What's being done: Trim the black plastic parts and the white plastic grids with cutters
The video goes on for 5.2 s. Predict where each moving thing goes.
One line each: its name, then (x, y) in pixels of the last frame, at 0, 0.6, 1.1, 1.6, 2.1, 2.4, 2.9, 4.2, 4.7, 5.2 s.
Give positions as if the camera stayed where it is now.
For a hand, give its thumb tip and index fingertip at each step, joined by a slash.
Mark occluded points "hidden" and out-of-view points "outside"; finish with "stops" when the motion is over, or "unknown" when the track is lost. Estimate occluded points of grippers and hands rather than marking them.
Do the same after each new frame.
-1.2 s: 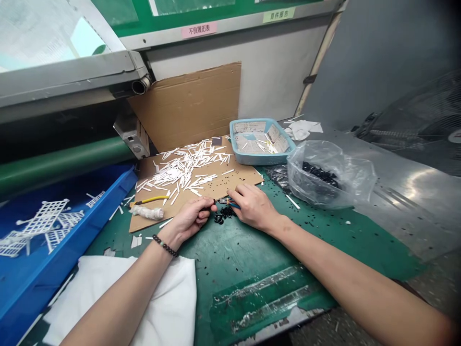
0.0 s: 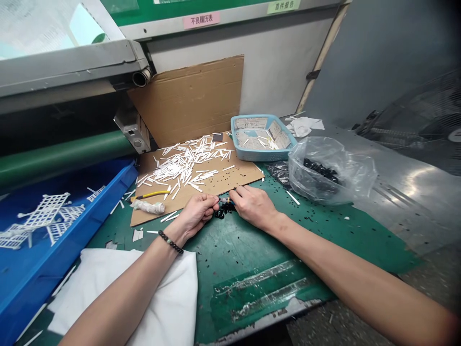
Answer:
blue-handled cutters: (230, 200) (234, 193) (234, 193) (235, 193) (232, 198) (232, 199) (232, 200) (255, 172) hidden hidden
handful of small black plastic parts: (215, 205) (213, 202) (214, 201) (215, 200) (216, 200) (218, 201) (217, 202) (211, 205) (220, 213) (220, 214)
left hand: (222, 198)/(218, 205) (217, 203)/(212, 208) (217, 211)/(217, 215) (218, 210)/(217, 215) (218, 198)/(215, 201) (221, 199)/(218, 202) (219, 199)/(217, 203) (216, 200)/(214, 201) (223, 211)/(219, 216) (220, 209)/(216, 215)
right hand: (237, 197)/(235, 199) (239, 195)/(238, 191) (239, 196)/(236, 190) (240, 195)/(237, 189) (234, 201)/(231, 192) (234, 201)/(231, 193) (235, 201)/(231, 192) (248, 176)/(245, 172) unknown

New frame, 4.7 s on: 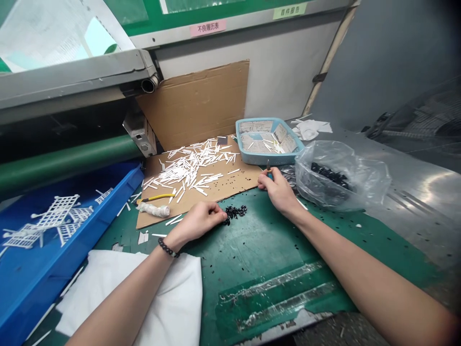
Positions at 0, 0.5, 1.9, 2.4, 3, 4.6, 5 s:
blue-handled cutters: hidden hidden (235, 202) (232, 206) (237, 198) (246, 190) (252, 193)
handful of small black plastic parts: (225, 218) (224, 219) (217, 202) (217, 206) (204, 207) (349, 171) hidden
left hand: (227, 215)/(223, 221) (224, 214)/(220, 220) (221, 205)/(220, 203) (222, 207)/(220, 206) (213, 201)/(213, 203) (366, 165)/(360, 153) (358, 147)/(339, 141)

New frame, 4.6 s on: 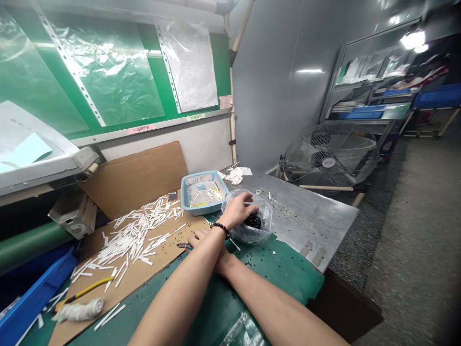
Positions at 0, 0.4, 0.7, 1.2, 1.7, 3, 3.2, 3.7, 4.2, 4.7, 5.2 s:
blue-handled cutters: (188, 247) (194, 248) (192, 240) (194, 241) (192, 242) (183, 255) (182, 259) (178, 255) (186, 248) (185, 250) (180, 259)
handful of small black plastic parts: hidden hidden hidden hidden (171, 276) (156, 267) (160, 267) (166, 261) (162, 262) (158, 262) (163, 263)
left hand: (257, 206)/(254, 198) (233, 204)/(230, 198) (165, 251)/(168, 246) (167, 279)/(172, 282) (166, 275)/(175, 275) (158, 259)/(159, 264) (159, 265)/(163, 265) (165, 265)/(165, 271) (162, 296)/(158, 301) (161, 265)/(162, 264) (161, 265)/(163, 258)
right hand: (189, 248)/(191, 246) (189, 248)/(190, 240) (192, 243)/(194, 240) (191, 243)/(193, 240) (190, 244)/(191, 240) (184, 258)/(181, 251) (182, 262)/(179, 254) (186, 256)/(180, 250) (191, 251)/(185, 244) (190, 253)/(183, 246) (185, 260)/(179, 253)

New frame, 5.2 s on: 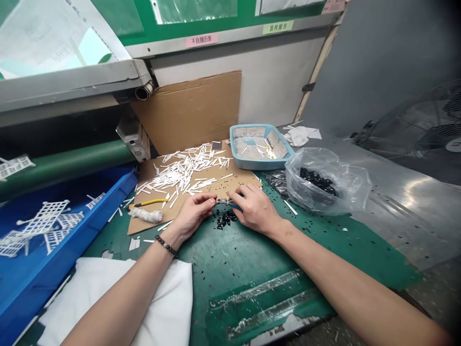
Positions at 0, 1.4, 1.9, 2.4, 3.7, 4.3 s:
blue-handled cutters: (230, 203) (233, 199) (230, 199) (228, 205) (234, 197) (240, 193)
handful of small black plastic parts: (217, 201) hidden (215, 202) (216, 207) hidden (221, 220)
left hand: (217, 202)/(216, 197) (218, 213)/(220, 214) (218, 199)/(214, 205) (220, 204)/(215, 210) (219, 218)/(219, 221) (220, 215)/(220, 217)
right hand: (236, 205)/(230, 197) (236, 201)/(236, 199) (235, 204)/(232, 197) (235, 206)/(232, 204) (243, 199)/(238, 195) (245, 197)/(242, 192)

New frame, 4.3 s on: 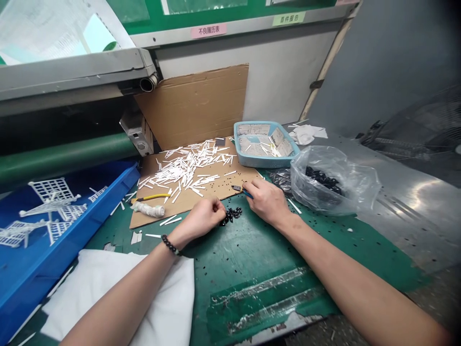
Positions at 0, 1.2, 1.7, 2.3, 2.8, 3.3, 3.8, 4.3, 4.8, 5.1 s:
blue-handled cutters: (243, 190) (231, 205) (238, 195) (236, 197) (233, 201) (232, 202) (231, 203) (241, 191) stops
handful of small black plastic parts: (224, 216) (221, 205) (219, 208) (219, 205) (220, 200) (220, 202) (220, 203) (220, 215) (217, 206) (216, 201)
left hand: (223, 211)/(223, 213) (226, 205)/(222, 205) (221, 209)/(218, 213) (220, 205)/(219, 207) (222, 203)/(220, 198) (223, 205)/(220, 202) (222, 206)/(221, 204) (220, 214)/(220, 215) (220, 208)/(218, 211) (219, 202)/(215, 202)
right hand: (248, 194)/(245, 189) (239, 202)/(236, 204) (242, 197)/(242, 195) (242, 199)/(238, 195) (238, 203)/(233, 197) (238, 202)/(232, 198) (237, 203)/(236, 202) (239, 194)/(237, 185) (242, 193)/(243, 184) (239, 195)/(240, 187)

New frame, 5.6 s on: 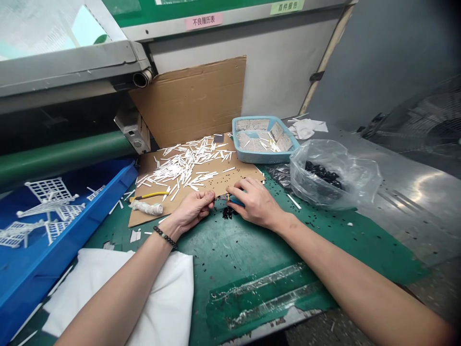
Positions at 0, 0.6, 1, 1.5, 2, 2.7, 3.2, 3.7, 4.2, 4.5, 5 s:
blue-handled cutters: (231, 198) (228, 202) (237, 191) (236, 191) (235, 193) (229, 199) (230, 196) (238, 190) (236, 191) (235, 193) (232, 196)
handful of small black plastic parts: (215, 199) (219, 202) (205, 204) (225, 210) (217, 198) (218, 199) (217, 197) (226, 208) (220, 202) (220, 202) (219, 196)
left hand: (218, 192)/(212, 204) (224, 197)/(213, 208) (213, 196)/(213, 197) (226, 210)/(222, 213) (220, 196)/(217, 200) (222, 195)/(219, 197) (218, 195)/(217, 197) (227, 208)/(226, 210) (223, 204)/(220, 204) (224, 203)/(219, 204) (221, 198)/(220, 194)
right hand: (229, 203)/(227, 192) (232, 202)/(232, 202) (233, 195)/(238, 191) (235, 193)/(238, 189) (232, 197)/(234, 191) (228, 205)/(228, 195) (229, 199)/(235, 196) (234, 193)/(238, 190) (234, 194)/(237, 190) (233, 196)/(235, 191) (231, 200)/(230, 191)

